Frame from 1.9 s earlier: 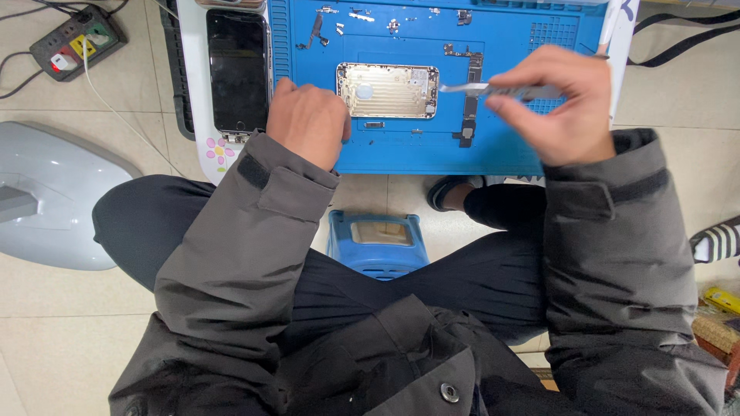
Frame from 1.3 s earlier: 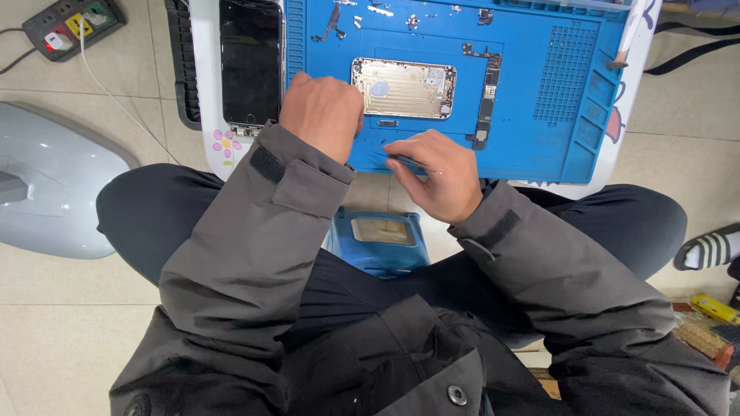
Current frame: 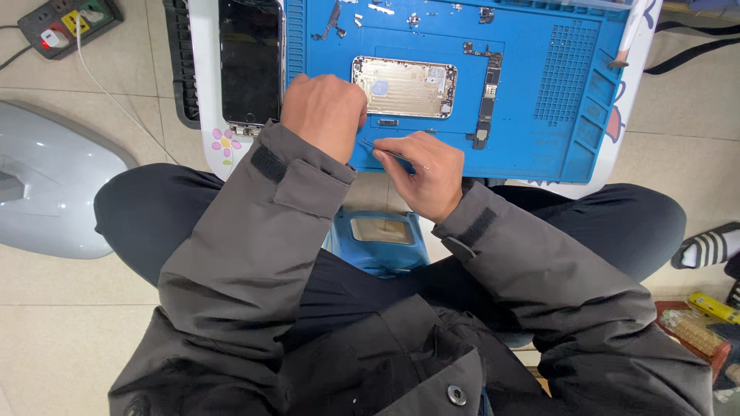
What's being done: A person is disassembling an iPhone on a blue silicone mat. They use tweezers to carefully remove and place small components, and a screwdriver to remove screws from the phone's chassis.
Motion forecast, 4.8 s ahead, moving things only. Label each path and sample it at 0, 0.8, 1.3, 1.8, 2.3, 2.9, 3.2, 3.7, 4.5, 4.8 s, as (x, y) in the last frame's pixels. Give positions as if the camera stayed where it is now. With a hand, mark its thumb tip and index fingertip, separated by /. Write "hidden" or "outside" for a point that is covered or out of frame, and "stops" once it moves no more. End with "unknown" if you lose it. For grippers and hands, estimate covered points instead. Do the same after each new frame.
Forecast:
metal tweezers: (395, 157) (393, 154) (390, 153) (393, 151) (513, 134) (507, 137) (515, 132) (551, 124) (546, 124) (537, 122)
left hand: (345, 119)/(351, 130) (337, 115)/(347, 128) (340, 112)/(348, 125) (341, 112)/(349, 124) (442, 78)/(452, 75) (462, 94)/(468, 96) (460, 86)/(467, 83) (479, 99)/(489, 104) (476, 95)/(485, 106) (465, 93)/(468, 100)
right hand: (378, 154)/(374, 146) (377, 155)/(372, 144) (376, 154)/(372, 144) (380, 155)/(374, 144) (487, 120)/(486, 112) (483, 115)/(480, 110) (491, 115)/(488, 104) (515, 114)/(513, 108) (510, 113)/(510, 109) (499, 111)/(499, 105)

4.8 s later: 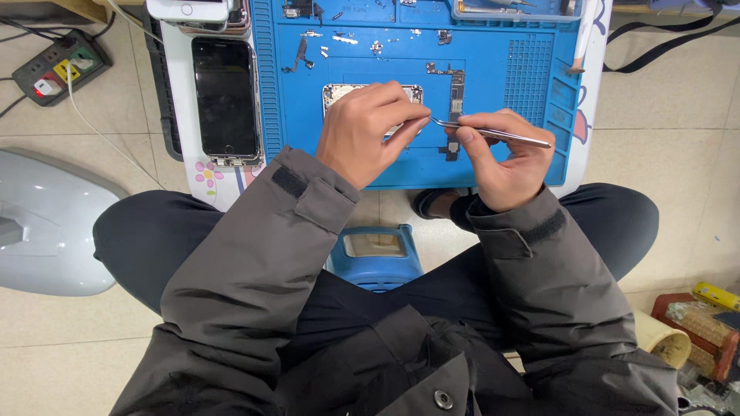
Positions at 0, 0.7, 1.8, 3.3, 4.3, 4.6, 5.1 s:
metal tweezers: (491, 133) (481, 133) (458, 136) (438, 150) (433, 155) stops
left hand: (422, 111)/(426, 117) (422, 119)/(420, 121) (398, 156)/(396, 136) (402, 167)/(405, 134) (398, 161)/(404, 126) stops
right hand: (456, 125)/(456, 120) (452, 127)/(451, 122) (441, 125)/(430, 124) (419, 133)/(419, 133) (416, 138)/(416, 140) stops

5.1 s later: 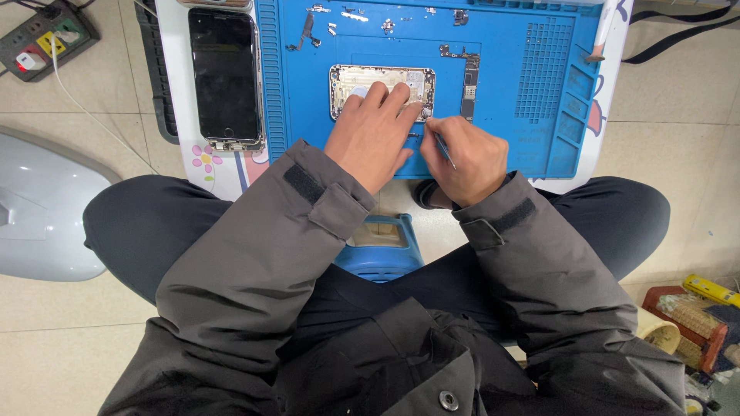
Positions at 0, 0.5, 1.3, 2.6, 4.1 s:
metal tweezers: (442, 144) (443, 144) (447, 141) (450, 136) (460, 136)

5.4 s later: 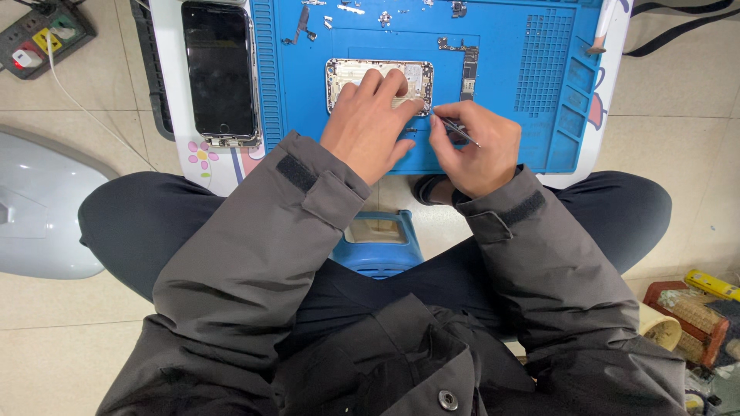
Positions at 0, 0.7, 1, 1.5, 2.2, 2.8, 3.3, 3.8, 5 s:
metal tweezers: (456, 129) (462, 123) (489, 95) (475, 75) (467, 79) (461, 74) (450, 58) stops
left hand: (410, 142)/(416, 105) (409, 130)/(409, 100) (409, 115)/(410, 92) (414, 123)/(414, 114) (410, 128)/(413, 113) stops
right hand: (436, 117)/(435, 113) (438, 113)/(438, 108) (462, 101)/(461, 84) (450, 95)/(440, 82) (440, 98)/(433, 89) (443, 96)/(429, 83) (438, 92)/(420, 77) (435, 91)/(418, 77) (432, 89)/(419, 75)

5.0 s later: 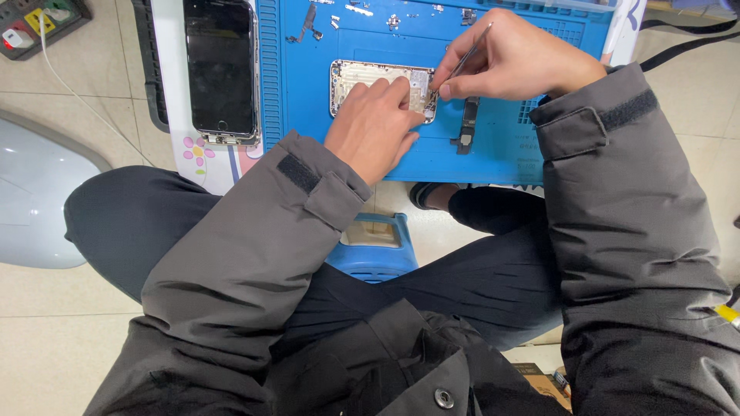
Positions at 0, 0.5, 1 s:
metal tweezers: (460, 62) (493, 102) (469, 116)
right hand: (442, 97)/(429, 81) (457, 99)/(459, 98) (448, 110)/(448, 110)

